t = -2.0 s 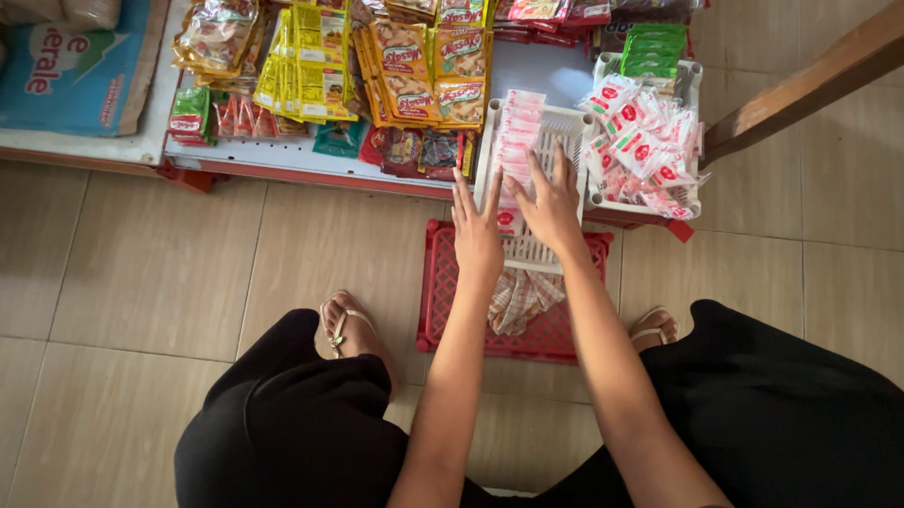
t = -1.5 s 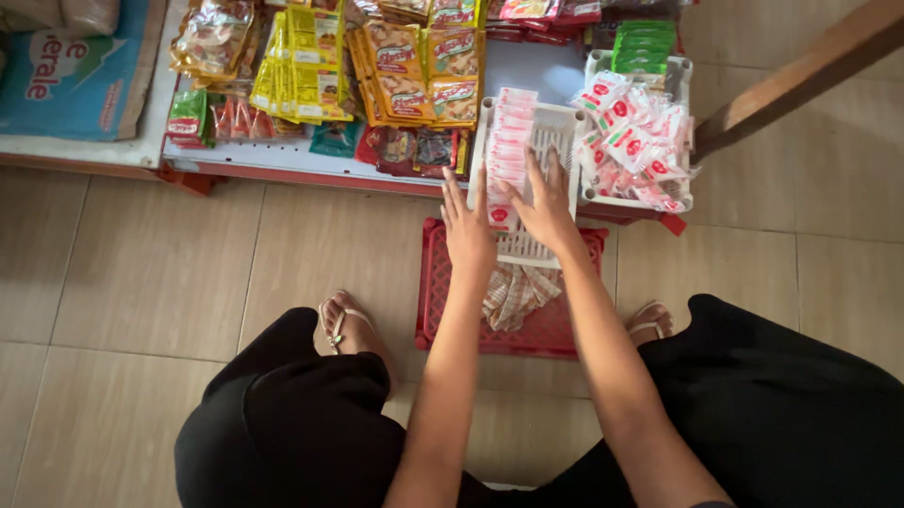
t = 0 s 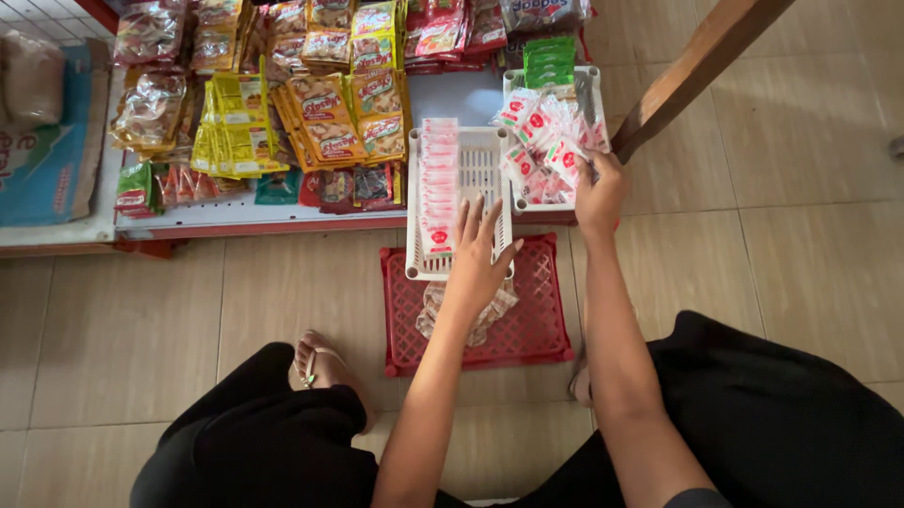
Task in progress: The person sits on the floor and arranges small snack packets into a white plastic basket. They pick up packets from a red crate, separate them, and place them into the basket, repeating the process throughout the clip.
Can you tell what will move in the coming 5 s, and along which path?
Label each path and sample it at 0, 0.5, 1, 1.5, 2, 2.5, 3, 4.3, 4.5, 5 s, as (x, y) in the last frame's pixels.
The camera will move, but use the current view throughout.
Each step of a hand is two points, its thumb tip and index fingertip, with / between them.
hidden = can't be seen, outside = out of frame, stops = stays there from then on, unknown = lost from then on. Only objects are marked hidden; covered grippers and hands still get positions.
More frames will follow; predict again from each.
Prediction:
bunch of white and red sachets: (565, 159) (545, 168) (486, 219) (432, 252) (421, 251) (417, 254) (410, 261) (360, 253) (360, 255) (368, 257)
white sachet with red logo: hidden hidden hidden hidden hidden hidden (462, 208) (456, 217) (456, 218) (447, 250)
left hand: (518, 244)/(498, 200) (501, 235)/(486, 201) (417, 227)/(446, 214) (413, 273)/(404, 244) (417, 279)/(405, 247) (411, 283)/(396, 248) (403, 274)/(392, 247) (356, 266)/(349, 249) stops
right hand: (578, 157)/(586, 151) (568, 163)/(571, 150) (504, 203)/(499, 183) (446, 231)/(448, 222) (439, 238)/(438, 220) (442, 234)/(447, 222) (483, 201)/(485, 180) (458, 236)/(470, 210) (460, 235)/(472, 212) (449, 253)/(455, 239)

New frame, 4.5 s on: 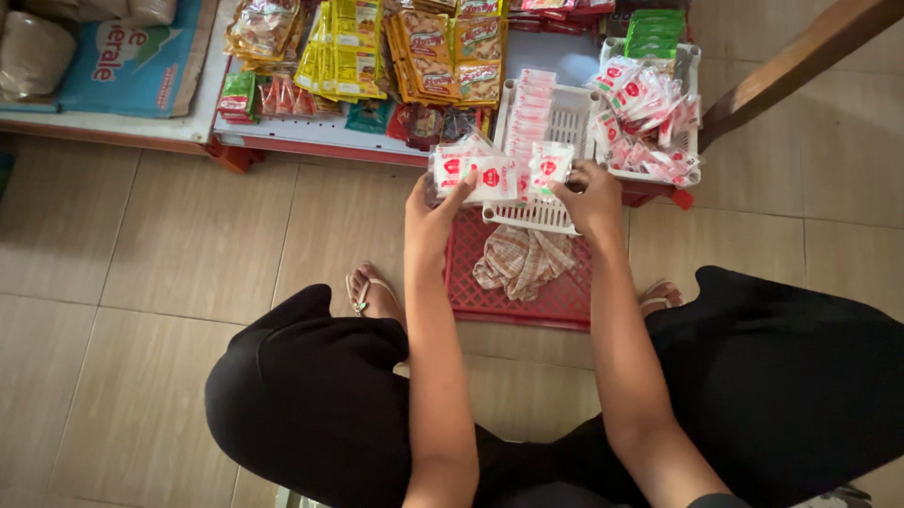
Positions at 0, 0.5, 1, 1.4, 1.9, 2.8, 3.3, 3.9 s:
bunch of white and red sachets: (473, 172) (478, 177) (473, 178) (470, 179) (478, 178) (493, 169) (479, 161) (486, 156)
white sachet with red logo: (549, 168) (524, 203) (523, 203) (520, 204) hidden hidden hidden hidden
white sachet with red logo: hidden hidden hidden hidden hidden (528, 182) (508, 188) (518, 180)
left hand: (472, 179)/(461, 167) (472, 183)/(463, 172) (470, 185)/(460, 175) (467, 185)/(457, 174) (475, 183)/(463, 169) (494, 174)/(477, 162) (485, 171)/(461, 148) (499, 169)/(471, 152)
right hand: (550, 185)/(565, 166) (525, 206)/(534, 194) (523, 207)/(538, 199) (527, 206)/(539, 196) (544, 173)/(545, 170) (552, 168)/(544, 169) (539, 177)/(525, 187) (532, 185)/(523, 181)

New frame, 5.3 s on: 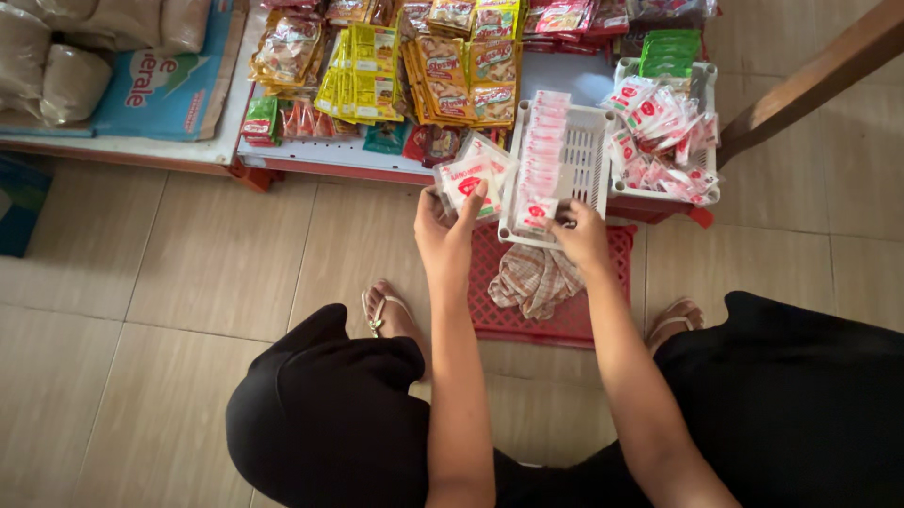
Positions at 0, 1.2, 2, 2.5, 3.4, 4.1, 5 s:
bunch of white and red sachets: (473, 181) (499, 200) (495, 200) (491, 202) (489, 207) (493, 206) (519, 201)
left hand: (480, 190)/(463, 185) (496, 207)/(493, 201) (492, 207)/(492, 204) (486, 210)/(488, 208) (486, 213)/(487, 211) (489, 214)/(489, 209) (526, 207)/(511, 197)
right hand: (539, 221)/(548, 208) (527, 231)/(553, 208) (527, 227)/(550, 221) (530, 225)/(557, 214) (530, 223)/(548, 213) (526, 227)/(552, 205) (548, 201)/(548, 183)

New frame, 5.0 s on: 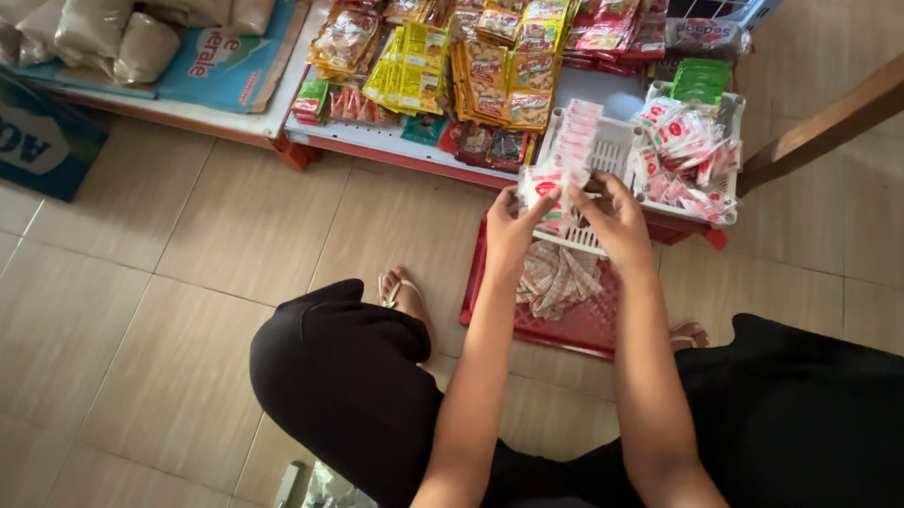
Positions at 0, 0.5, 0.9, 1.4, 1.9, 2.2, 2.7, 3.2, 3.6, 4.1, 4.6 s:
bunch of white and red sachets: (548, 190) (554, 197) (549, 188) (534, 181) (520, 176) (519, 189) (525, 209) (527, 212) (531, 218) (532, 221) (527, 225)
white sachet with red logo: hidden hidden hidden (550, 196) (579, 185) (620, 192) (591, 209) (603, 211) (606, 217) stops
left hand: (554, 196)/(541, 188) (539, 193)/(543, 192) (537, 189)/(529, 193) (513, 187)/(519, 194) (500, 186)/(504, 190) (499, 195)/(505, 198) (505, 206)/(516, 210) (509, 206)/(515, 213) (514, 212)/(519, 218) (514, 217)/(517, 222) (511, 217)/(513, 223)
right hand: (575, 192)/(577, 178) (570, 197)/(577, 190) (562, 204)/(580, 180) (555, 208)/(567, 182) (582, 197)/(588, 188) (621, 199)/(628, 199) (581, 216)/(592, 212) (601, 217)/(618, 217) (603, 223)/(620, 227) stops

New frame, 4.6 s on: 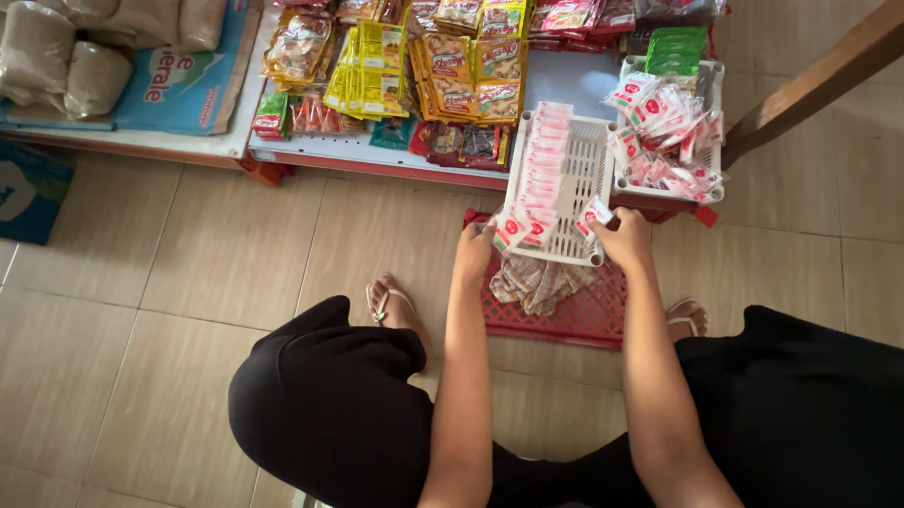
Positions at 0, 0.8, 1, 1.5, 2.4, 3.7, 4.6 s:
bunch of white and red sachets: (510, 227) (508, 228) (507, 230) (509, 227) (479, 205) (514, 202) (546, 111)
white sachet with red logo: (592, 217) (592, 219) (589, 219) (597, 212) (582, 191) (557, 199) (611, 107)
left hand: (492, 221)/(495, 226) (489, 223)/(493, 232) (489, 222)/(494, 231) (487, 221)/(493, 225) (464, 208)/(463, 213) (504, 203)/(507, 204) (524, 115)/(514, 112)
right hand: (589, 224)/(609, 224) (592, 222)/(608, 224) (590, 222)/(605, 224) (597, 213)/(609, 214) (589, 201)/(608, 194) (561, 206)/(566, 184) (622, 108)/(626, 89)

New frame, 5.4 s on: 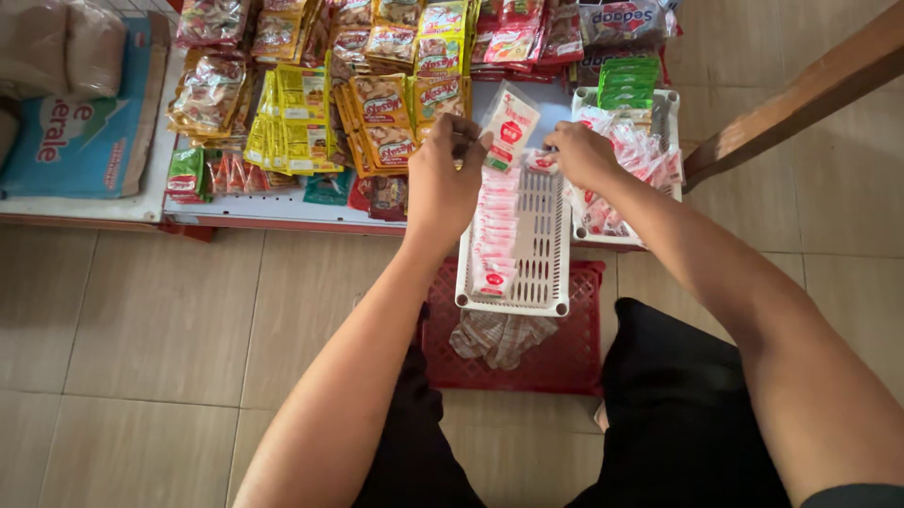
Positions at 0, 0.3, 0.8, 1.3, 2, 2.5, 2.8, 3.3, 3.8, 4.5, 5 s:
bunch of white and red sachets: (508, 130) (507, 146) (517, 152) (568, 155) (504, 156) (517, 124) (522, 151) (503, 140) (508, 163) (535, 160) (553, 162)
left hand: (488, 136)/(473, 135) (483, 149)/(468, 146) (487, 157)/(473, 153) (507, 237)/(499, 202) (505, 192)/(469, 192) (509, 195)/(463, 138) (509, 199)/(469, 152) (495, 179)/(476, 155) (503, 190)/(471, 153) (500, 186)/(475, 146) (497, 181)/(491, 152)
right hand: (547, 159)/(548, 150) (556, 149)/(548, 135) (535, 145)/(528, 140) (574, 146)/(573, 134) (534, 144)/(520, 131) (534, 138)/(529, 130) (543, 148)/(544, 139) (530, 159)/(517, 139) (526, 185)/(511, 153) (549, 159)/(544, 151) (555, 162)/(560, 149)

